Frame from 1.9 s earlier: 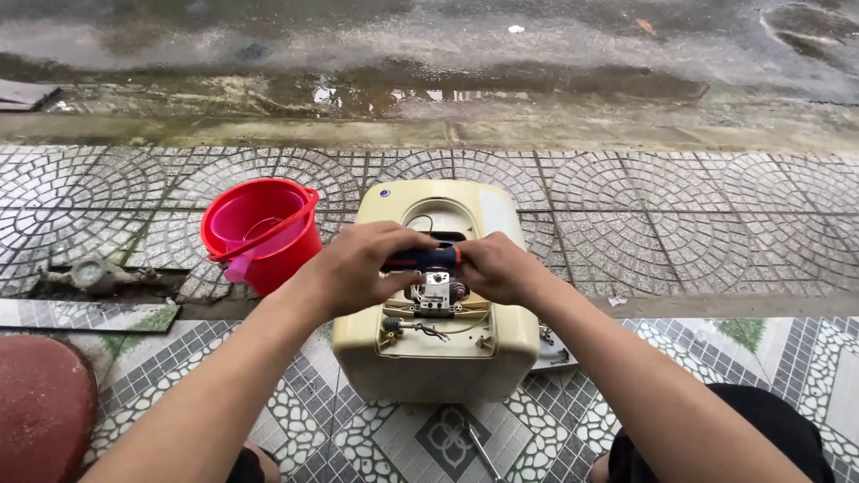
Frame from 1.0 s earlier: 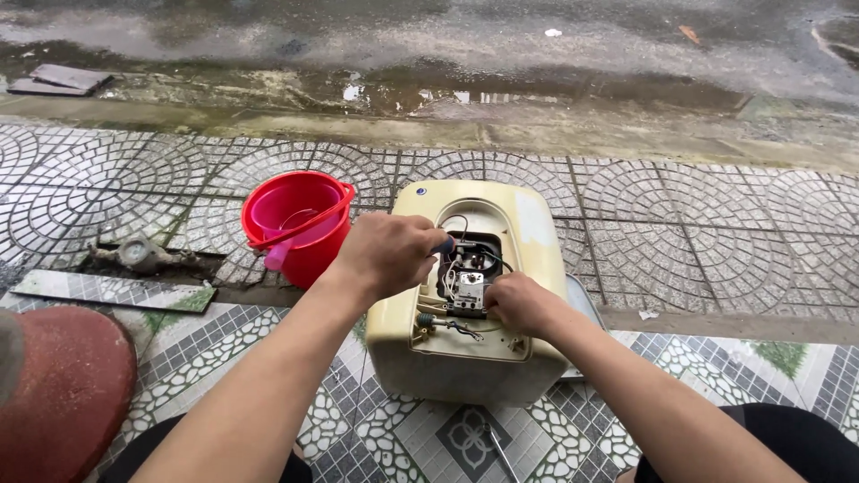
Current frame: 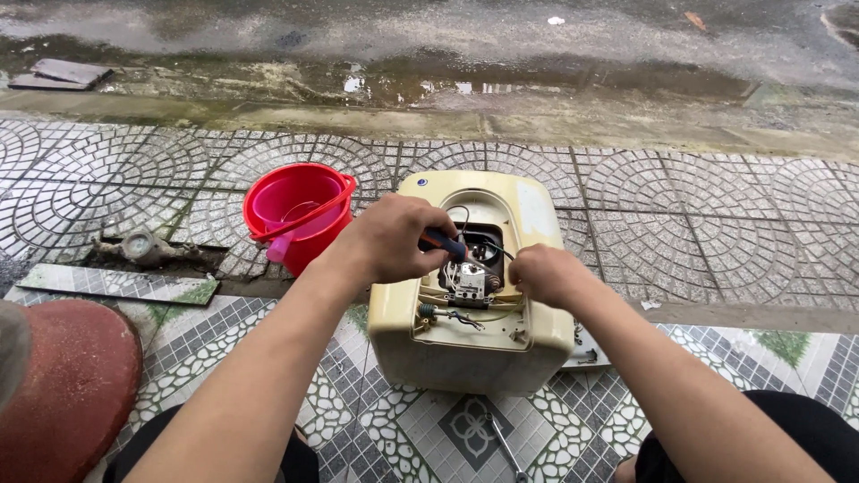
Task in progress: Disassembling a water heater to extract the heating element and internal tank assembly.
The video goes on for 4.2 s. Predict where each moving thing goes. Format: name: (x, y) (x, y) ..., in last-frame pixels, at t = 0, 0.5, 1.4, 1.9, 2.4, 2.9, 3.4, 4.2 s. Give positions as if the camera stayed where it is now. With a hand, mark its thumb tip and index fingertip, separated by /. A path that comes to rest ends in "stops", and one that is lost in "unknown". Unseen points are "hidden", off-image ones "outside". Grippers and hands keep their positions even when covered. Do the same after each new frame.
screwdriver with blue and orange handle: (454, 248) (458, 262) (452, 258) (471, 259) (481, 243) (525, 235) (531, 238) (516, 244)
left hand: (444, 254)/(451, 239) (449, 265)/(457, 258) (440, 260)/(447, 251) (466, 268)/(476, 239) (491, 265)/(492, 219) (525, 249)/(548, 199) (522, 251)/(556, 194) (527, 255)/(540, 207)
right hand: (519, 291)/(515, 289) (506, 302)/(507, 298) (499, 304)/(491, 285) (495, 308)/(493, 277) (494, 306)/(492, 278) (494, 300)/(505, 295) stops

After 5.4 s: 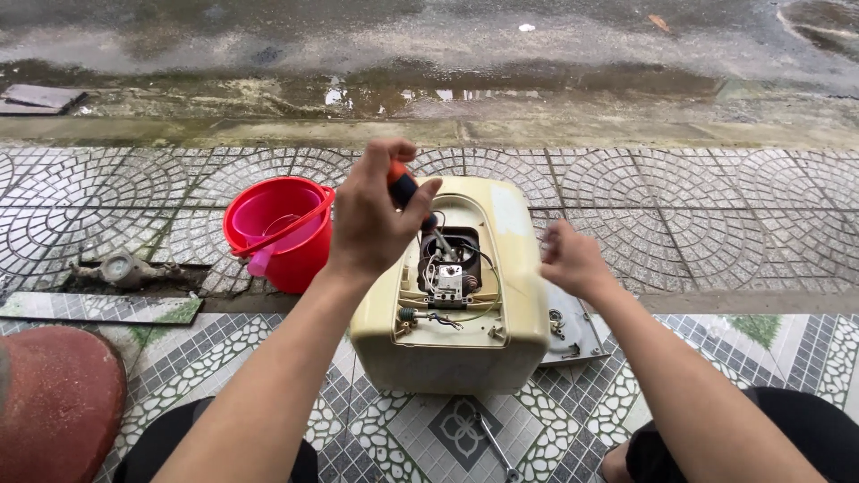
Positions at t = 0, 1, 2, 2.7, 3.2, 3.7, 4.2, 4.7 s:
screwdriver with blue and orange handle: (421, 213) (401, 222) (426, 242) (424, 239) (433, 240) (443, 243) (454, 245) (452, 245)
left hand: (436, 185)/(408, 155) (419, 192)/(396, 163) (443, 248)/(442, 219) (442, 245)/(440, 217) (453, 245)/(451, 217) (462, 250)/(459, 220) (471, 249)/(471, 221) (469, 253)/(471, 223)
right hand: (546, 267)/(546, 242) (495, 280)/(489, 264) (474, 323)/(494, 276) (493, 327)/(529, 260) (499, 326)/(530, 268) (443, 286)/(444, 288) stops

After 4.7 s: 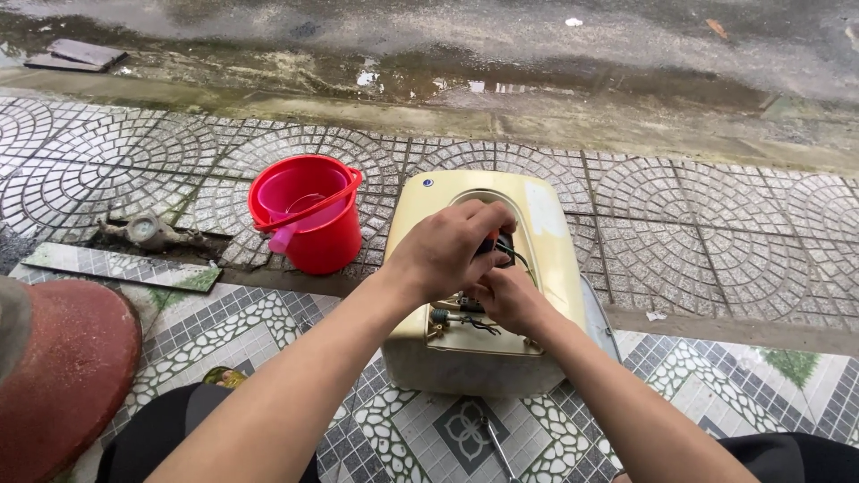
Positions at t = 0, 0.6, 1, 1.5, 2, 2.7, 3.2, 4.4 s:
screwdriver with blue and orange handle: (486, 247) (466, 242) (477, 229) (485, 227) (476, 228) (473, 236) hidden hidden
left hand: (503, 257)/(509, 225) (468, 249)/(486, 213) (479, 246)/(474, 210) (487, 239)/(489, 186) (500, 244)/(479, 208) (497, 240)/(488, 211) (513, 267)/(512, 240) (488, 243)/(505, 211)
right hand: (466, 280)/(470, 290) (469, 285)/(466, 266) (465, 280)/(469, 242) (483, 254)/(486, 231) (466, 258)/(481, 181) (470, 301)/(475, 271) (456, 284)/(482, 279) (453, 284)/(473, 254)

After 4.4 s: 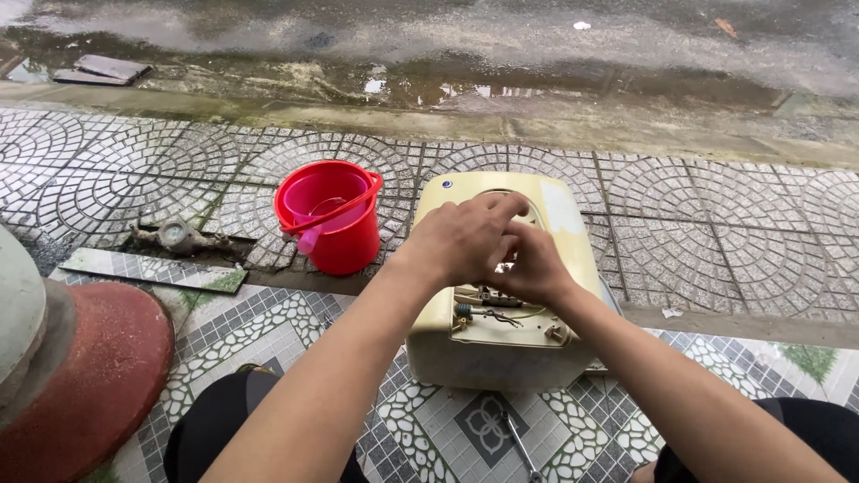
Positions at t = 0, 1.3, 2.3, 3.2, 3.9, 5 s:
left hand: (507, 239)/(521, 209) (520, 230)/(513, 214) (519, 243)/(518, 213) (517, 241)/(530, 218) (530, 244)/(507, 215) (495, 243)/(521, 210)
right hand: (471, 280)/(490, 251) (476, 260)/(493, 205) (480, 268)/(494, 242) (476, 266)/(485, 233) (519, 272)/(526, 187) (479, 299)/(485, 289)

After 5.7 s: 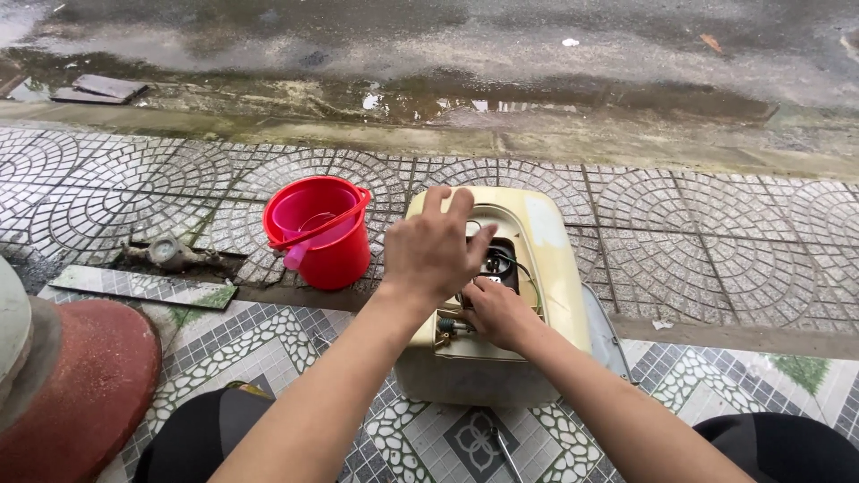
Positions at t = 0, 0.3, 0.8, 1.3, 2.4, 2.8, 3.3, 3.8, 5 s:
screwdriver with blue and orange handle: hidden hidden hidden hidden (480, 253) (477, 254) hidden hidden (461, 243)
left hand: (491, 231)/(465, 207) (501, 242)/(478, 212) (474, 231)/(451, 220) (490, 267)/(472, 237) (490, 264)/(501, 226) (492, 266)/(510, 229) (502, 278)/(510, 234) (478, 294)/(494, 259) (450, 188)/(439, 208)
right hand: (462, 313)/(469, 303) (461, 311)/(470, 301) (464, 312)/(468, 304) (461, 311)/(468, 304) (462, 311)/(469, 306) (461, 313)/(473, 305) (462, 310)/(473, 308) (468, 310)/(471, 306) (622, 304)/(623, 297)

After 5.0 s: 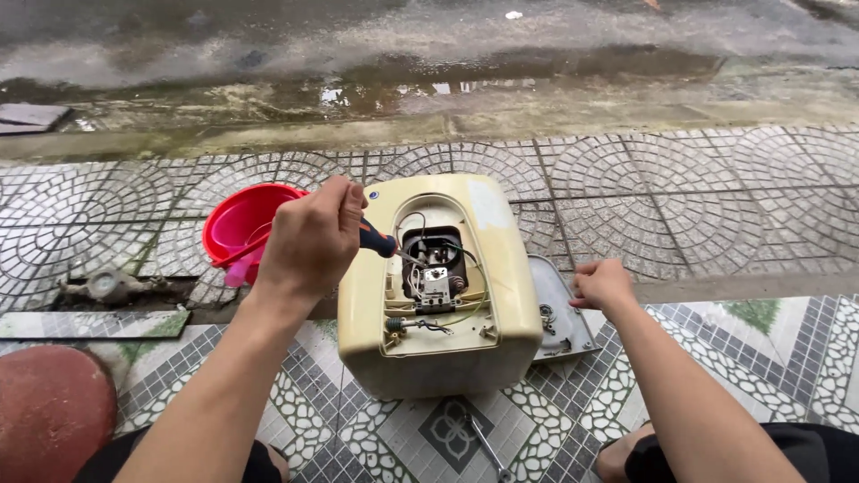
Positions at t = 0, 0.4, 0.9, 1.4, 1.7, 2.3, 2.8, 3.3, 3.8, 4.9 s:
screwdriver with blue and orange handle: (383, 244) (374, 250) (342, 274) (350, 287) (368, 289) (364, 292) (355, 293) (348, 301) (348, 272) (430, 229)
yellow-green ground wire: (460, 318) (460, 318) hidden hidden hidden (438, 320) (438, 319) (488, 302) (465, 294) (449, 272)
left hand: (359, 188)/(356, 211) (368, 197)/(354, 211) (340, 226)/(336, 238) (359, 241)/(352, 241) (376, 245)/(366, 247) (369, 252)/(364, 254) (356, 261)/(353, 264) (347, 278)/(344, 280) (350, 290)/(339, 281) (467, 277)/(442, 283)
right hand: (574, 277)/(575, 269) (537, 243)/(533, 237) (428, 325)/(425, 264) (449, 296)/(432, 268) (434, 337)/(442, 328) (418, 327)/(419, 326) (441, 323)/(454, 312) (524, 283)/(518, 282) (512, 265)/(506, 262) (452, 276)/(457, 259)

